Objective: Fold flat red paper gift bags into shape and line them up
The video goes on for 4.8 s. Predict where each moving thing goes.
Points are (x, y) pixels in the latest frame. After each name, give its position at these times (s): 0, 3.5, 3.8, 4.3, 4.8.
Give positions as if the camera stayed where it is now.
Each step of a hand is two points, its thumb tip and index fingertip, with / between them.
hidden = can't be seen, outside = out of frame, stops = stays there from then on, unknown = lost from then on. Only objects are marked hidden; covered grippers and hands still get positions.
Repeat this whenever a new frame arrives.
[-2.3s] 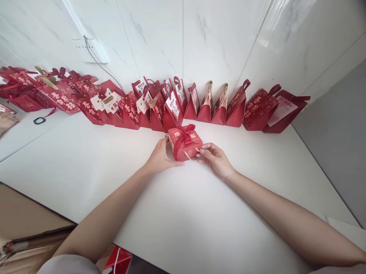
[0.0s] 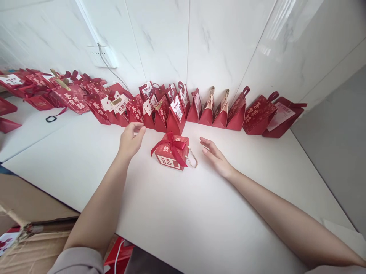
red gift bag with white couple card and window: (176, 116) (176, 116) (176, 116) (176, 116) (198, 125)
right hand: (203, 149)/(200, 140) (198, 162)/(196, 160) (196, 161)/(194, 160) (195, 159)/(193, 160) (203, 147)/(211, 133)

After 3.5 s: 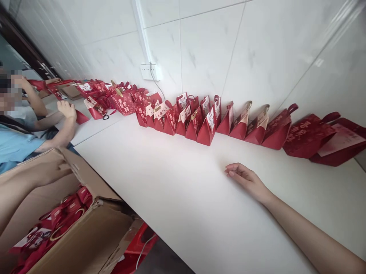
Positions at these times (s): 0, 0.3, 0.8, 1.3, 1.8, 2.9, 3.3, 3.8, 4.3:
red gift bag with white couple card and window: (207, 128) (207, 128) (210, 124) (233, 135) (229, 136) (228, 133) (227, 135) (233, 136) (232, 137)
right hand: (230, 171)/(226, 169) (229, 170)/(225, 169) (227, 168)/(224, 169) (238, 158)/(247, 145) (242, 153)/(246, 146) (266, 147)/(248, 144) (249, 154)/(246, 142) (246, 154)/(245, 144) (247, 154)/(245, 146)

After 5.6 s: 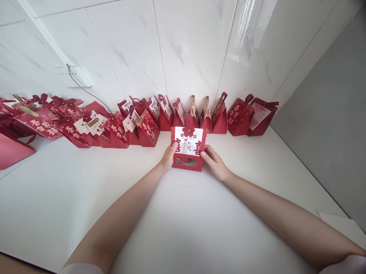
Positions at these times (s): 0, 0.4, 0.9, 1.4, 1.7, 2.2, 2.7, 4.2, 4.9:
right hand: (202, 152)/(197, 149) (202, 152)/(198, 149) (202, 152)/(198, 149) (202, 152)/(201, 139) (194, 164)/(201, 136) (194, 164)/(195, 146) (196, 167)/(195, 144) (197, 167)/(193, 151) (201, 161)/(197, 145)

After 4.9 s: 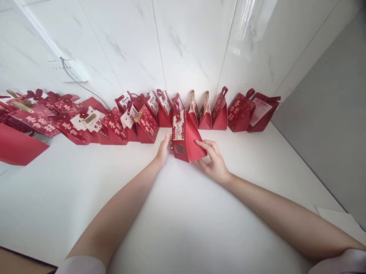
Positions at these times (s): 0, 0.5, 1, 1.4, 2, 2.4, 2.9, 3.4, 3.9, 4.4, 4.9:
left hand: (168, 133)/(179, 135) (179, 137)/(181, 140) (179, 137)/(180, 142) (179, 137)/(181, 141) (178, 137)/(179, 134) (174, 142)/(184, 131) (173, 141)/(181, 133) (166, 135)/(177, 135) (176, 138)/(179, 131) (173, 135)/(176, 130) (180, 139)/(180, 132)
right hand: (200, 158)/(196, 142) (199, 161)/(193, 145) (199, 161)/(194, 145) (199, 161)/(193, 145) (199, 160)/(193, 144) (201, 155)/(194, 150) (194, 161)/(200, 141) (193, 157)/(195, 141) (190, 163)/(193, 137) (193, 160)/(201, 134) (196, 160)/(195, 143)

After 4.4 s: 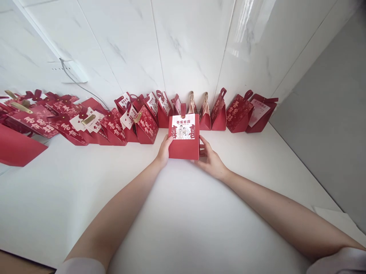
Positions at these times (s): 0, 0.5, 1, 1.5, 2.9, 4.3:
red gift bag with white couple card and window: (184, 137) (186, 140) (180, 142) (171, 138) (174, 170) (149, 170)
left hand: (172, 136)/(176, 131) (179, 140)/(180, 133) (164, 135)/(186, 134) (161, 135)/(182, 134) (160, 134)/(170, 132) (146, 158)/(151, 139)
right hand: (192, 161)/(200, 135) (195, 160)/(194, 143) (199, 153)/(198, 139) (199, 152)/(199, 141) (203, 150)/(200, 142) (197, 157)/(196, 147)

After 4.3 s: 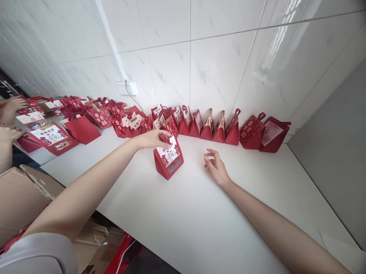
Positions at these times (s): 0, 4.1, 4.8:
right hand: (206, 158)/(207, 151) (203, 160)/(204, 156) (266, 121)/(265, 117)

